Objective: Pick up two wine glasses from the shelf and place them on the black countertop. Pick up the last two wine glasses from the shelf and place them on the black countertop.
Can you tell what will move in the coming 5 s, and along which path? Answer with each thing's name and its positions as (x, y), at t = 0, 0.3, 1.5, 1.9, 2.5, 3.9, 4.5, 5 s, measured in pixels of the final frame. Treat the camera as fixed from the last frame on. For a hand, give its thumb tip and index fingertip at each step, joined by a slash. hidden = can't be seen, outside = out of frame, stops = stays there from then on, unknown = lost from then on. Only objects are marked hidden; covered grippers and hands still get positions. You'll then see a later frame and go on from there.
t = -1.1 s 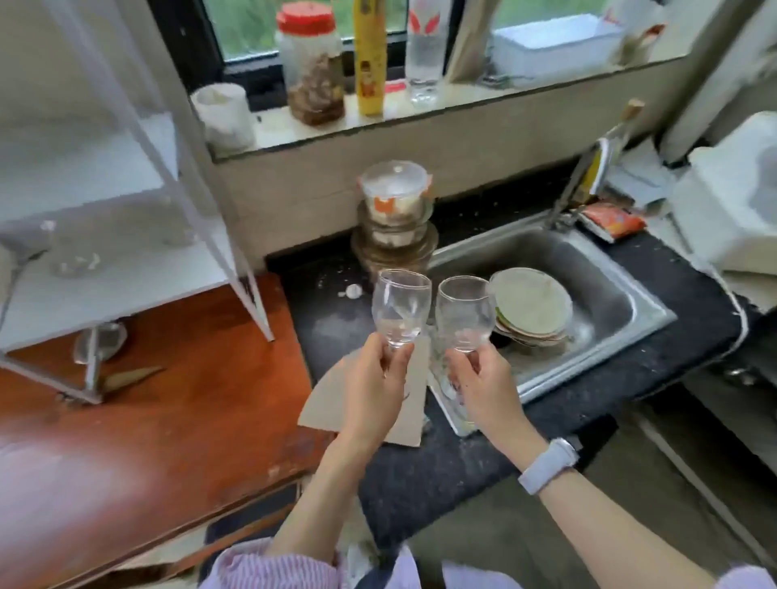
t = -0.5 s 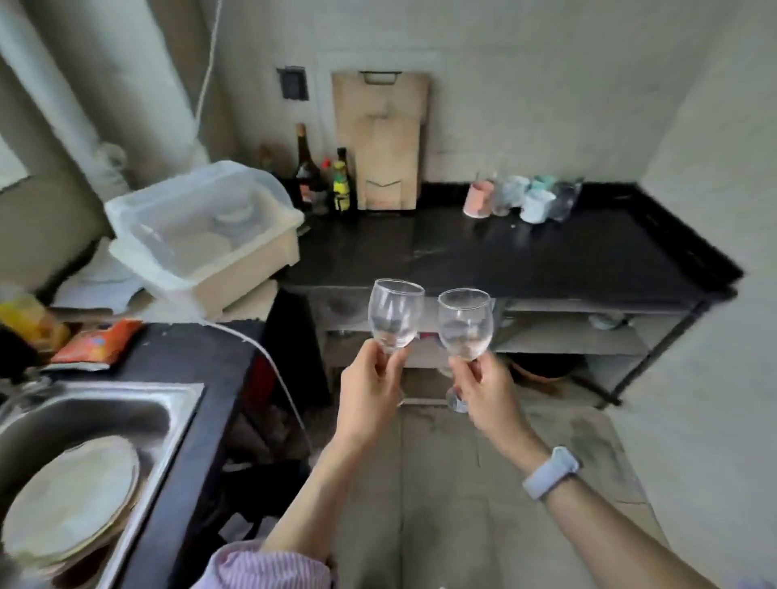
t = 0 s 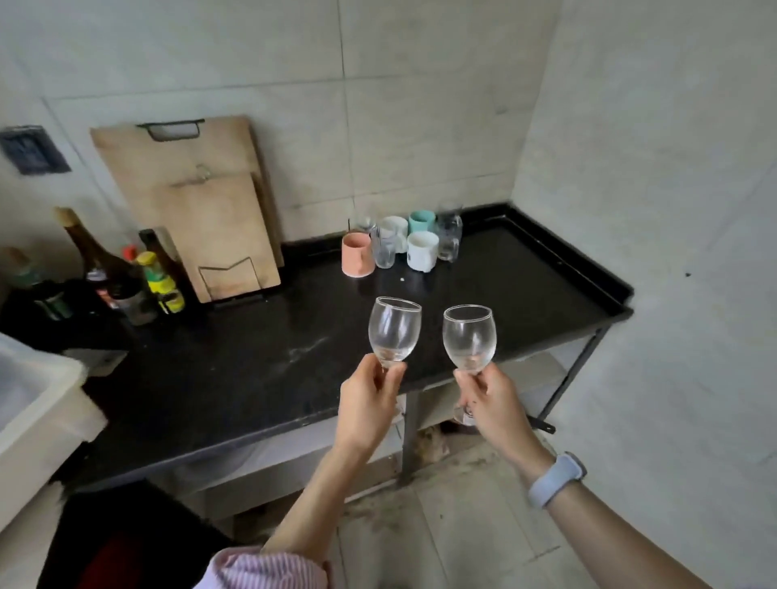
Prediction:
clear wine glass: (393, 340) (404, 268) (378, 254) stops
clear wine glass: (469, 347) (461, 280) (405, 255) stops
left hand: (399, 357)/(394, 372) (407, 293)/(403, 304) (382, 271)/(382, 271) (380, 281)/(375, 278) (381, 301)/(370, 290) unknown
right hand: (454, 368)/(459, 385) (453, 308)/(455, 320) (402, 269)/(403, 275) (405, 280)/(405, 272) (398, 298)/(396, 286) unknown

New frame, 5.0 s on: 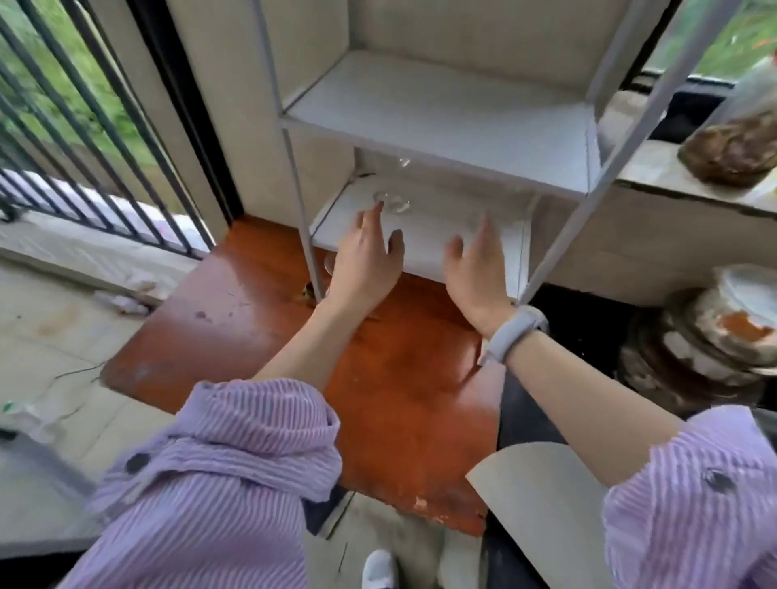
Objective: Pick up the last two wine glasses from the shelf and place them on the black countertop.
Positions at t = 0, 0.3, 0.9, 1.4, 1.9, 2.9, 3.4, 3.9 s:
clear wine glass: (401, 168) (401, 168) (406, 199) (611, 436) hidden hidden hidden hidden
clear wine glass: (492, 202) (492, 202) (489, 223) (711, 492) hidden hidden hidden hidden
left hand: (397, 228)/(377, 197) (409, 208)/(378, 173) (411, 214)/(416, 221) (595, 464)/(598, 492) unknown
right hand: (456, 234)/(480, 212) (472, 224)/(482, 209) (468, 232)/(463, 236) (672, 516)/(663, 534) unknown

